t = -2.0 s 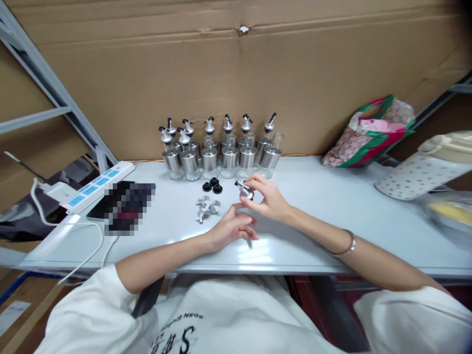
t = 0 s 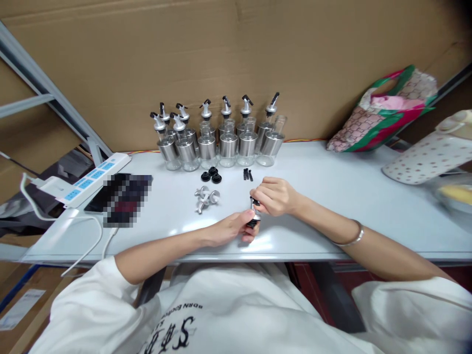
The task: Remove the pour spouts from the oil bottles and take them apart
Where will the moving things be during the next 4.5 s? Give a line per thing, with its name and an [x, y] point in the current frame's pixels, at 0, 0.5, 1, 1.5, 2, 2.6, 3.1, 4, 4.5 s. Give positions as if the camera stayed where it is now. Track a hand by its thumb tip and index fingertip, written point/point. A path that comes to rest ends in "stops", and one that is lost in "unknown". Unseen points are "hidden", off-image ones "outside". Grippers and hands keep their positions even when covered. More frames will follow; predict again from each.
silver pour spout body: [253, 214] [250, 212] [249, 209] [246, 205] [246, 205] [247, 205] [247, 204] stops
black ribbed spout stopper: [251, 223] [249, 223] [247, 219] [244, 214] [244, 213] [245, 214] [245, 213] [242, 212] [239, 211]
black spout lever: [255, 202] [254, 203] [269, 194] [254, 175] [253, 178] [250, 177] [252, 177] [255, 175] [257, 174]
left hand: [256, 208]/[250, 232] [256, 212]/[250, 229] [255, 215]/[247, 229] [249, 206]/[245, 217] [249, 203]/[246, 219] [250, 203]/[247, 219] [252, 202]/[248, 219] [246, 196]/[241, 218] [243, 198]/[239, 218]
right hand: [252, 210]/[253, 203] [251, 213]/[253, 202] [271, 188]/[262, 196] [261, 176]/[260, 179] [258, 179]/[253, 182] [251, 182]/[245, 178] [246, 183]/[242, 178] [260, 175]/[250, 177] [260, 170]/[250, 170]

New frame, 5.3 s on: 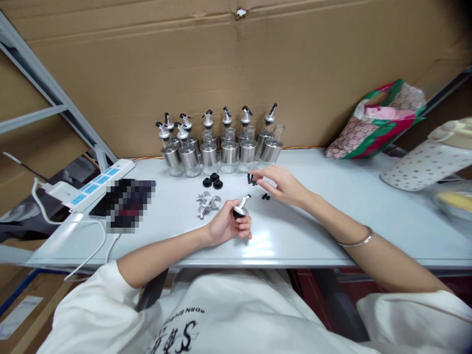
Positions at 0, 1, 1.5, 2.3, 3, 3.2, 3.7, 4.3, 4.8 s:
small black spout cap: hidden hidden hidden [267, 196] [264, 197] [265, 197] [264, 198] [269, 206] [275, 211]
right hand: [257, 182]/[247, 177] [257, 182]/[256, 180] [266, 194]/[270, 193] [272, 200]/[264, 197] [266, 202]/[261, 198] [269, 200]/[261, 195] [266, 201]/[256, 200] [272, 198]/[265, 198] [275, 200]/[271, 196]

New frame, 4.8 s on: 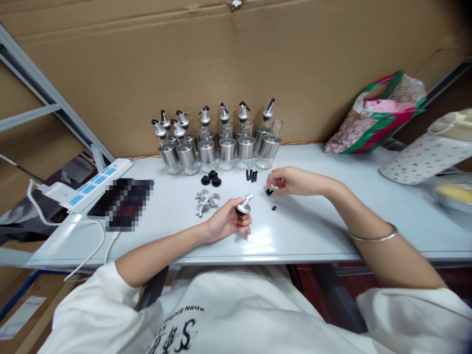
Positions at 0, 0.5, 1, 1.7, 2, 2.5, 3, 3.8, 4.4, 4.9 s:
silver pour spout body: [245, 205] [245, 204] [244, 205] [245, 205] [244, 205] [248, 210] [242, 209] [246, 207] [245, 204] [244, 184]
black ribbed spout stopper: [241, 211] [241, 211] [241, 211] [241, 211] [240, 211] [241, 212] [234, 210] [237, 207] [235, 204] [191, 181]
small black spout cap: [274, 207] [274, 204] [270, 193] [266, 191] hidden hidden hidden [266, 191] stops
left hand: [243, 199]/[242, 215] [243, 199]/[242, 215] [243, 199]/[242, 215] [243, 199]/[242, 215] [243, 196]/[242, 215] [245, 196]/[239, 218] [240, 200]/[231, 219] [241, 195]/[236, 218] [238, 211]/[237, 208] [187, 177]/[194, 176]
right hand: [273, 196]/[269, 193] [275, 205]/[273, 198] [271, 196]/[264, 187] [267, 195]/[263, 194] [259, 193]/[257, 185] [257, 216]/[247, 199] [250, 205]/[245, 208] [249, 213]/[253, 204] [255, 199]/[258, 212] [250, 181]/[245, 185]

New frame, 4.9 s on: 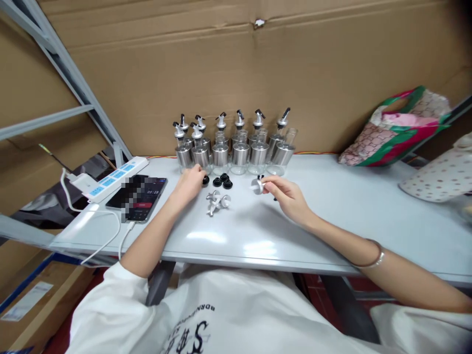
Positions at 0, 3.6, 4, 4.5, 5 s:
silver pour spout body: [257, 186] [225, 204] stops
black ribbed spout stopper: [205, 180] [216, 177] stops
glass oil bottle with steel sleeve: [201, 155] [204, 152] [256, 232] [255, 222] [253, 227]
silver pour spout body: [196, 132] [200, 112] [271, 194] [260, 187] [257, 190]
black spout lever: [193, 125] [199, 96] [274, 180] [264, 177] [261, 179]
left hand: [200, 177]/[207, 177] [207, 122]/[200, 110] [280, 204]/[270, 194] [271, 198]/[270, 190] [263, 199]/[264, 200]
right hand: [265, 183]/[258, 187] [299, 215]/[297, 228] [267, 189]/[263, 183] [266, 184]/[264, 191] [265, 185]/[274, 197]

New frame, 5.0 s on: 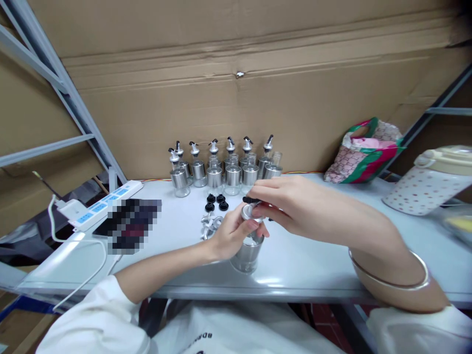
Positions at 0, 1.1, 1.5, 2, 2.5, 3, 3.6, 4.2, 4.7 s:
glass oil bottle with steel sleeve: [248, 250] [248, 255] [244, 253] [250, 255] [198, 178] stops
silver pour spout body: [249, 210] [253, 209] [250, 212] [259, 184] [268, 172] [260, 192] [254, 201] [234, 206] [231, 204]
black ribbed spout stopper: hidden hidden hidden [254, 194] [260, 175] [255, 196] [248, 202] [230, 212] [227, 209]
black spout lever: [251, 200] [247, 189] [250, 199] hidden hidden hidden hidden hidden hidden
left hand: [255, 219]/[257, 220] [258, 219]/[262, 234] [258, 220]/[259, 226] [260, 220]/[264, 228] [199, 138]/[204, 150] [197, 155]/[198, 160] [243, 221]/[249, 205] [231, 218]/[231, 205] [227, 214]/[227, 204]
right hand: [256, 205]/[266, 217] [233, 193]/[253, 205] [238, 197]/[255, 209] [255, 160]/[260, 182] [274, 148]/[268, 169] [260, 175]/[261, 188] [255, 186]/[254, 197] [261, 187]/[254, 185] [272, 203]/[266, 202]

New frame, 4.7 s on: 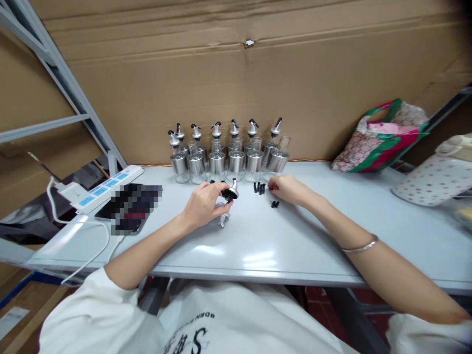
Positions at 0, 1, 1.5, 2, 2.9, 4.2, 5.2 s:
silver pour spout body: [233, 190] [236, 196] [235, 197] [228, 191] [234, 194] [234, 195] [243, 200]
black ribbed spout stopper: [229, 195] [227, 196] [225, 195] [218, 190] [224, 194] [225, 195] [236, 199]
left hand: [229, 201]/[229, 190] [224, 201]/[235, 189] [223, 200]/[234, 190] [216, 194]/[227, 185] [219, 197]/[232, 189] [220, 197]/[230, 191] [235, 202]/[237, 197]
right hand: [275, 190]/[269, 189] [247, 201]/[239, 195] [251, 198]/[243, 197] [259, 184]/[262, 195] [283, 203]/[274, 202] [271, 214]/[270, 209] [243, 208]/[244, 201]

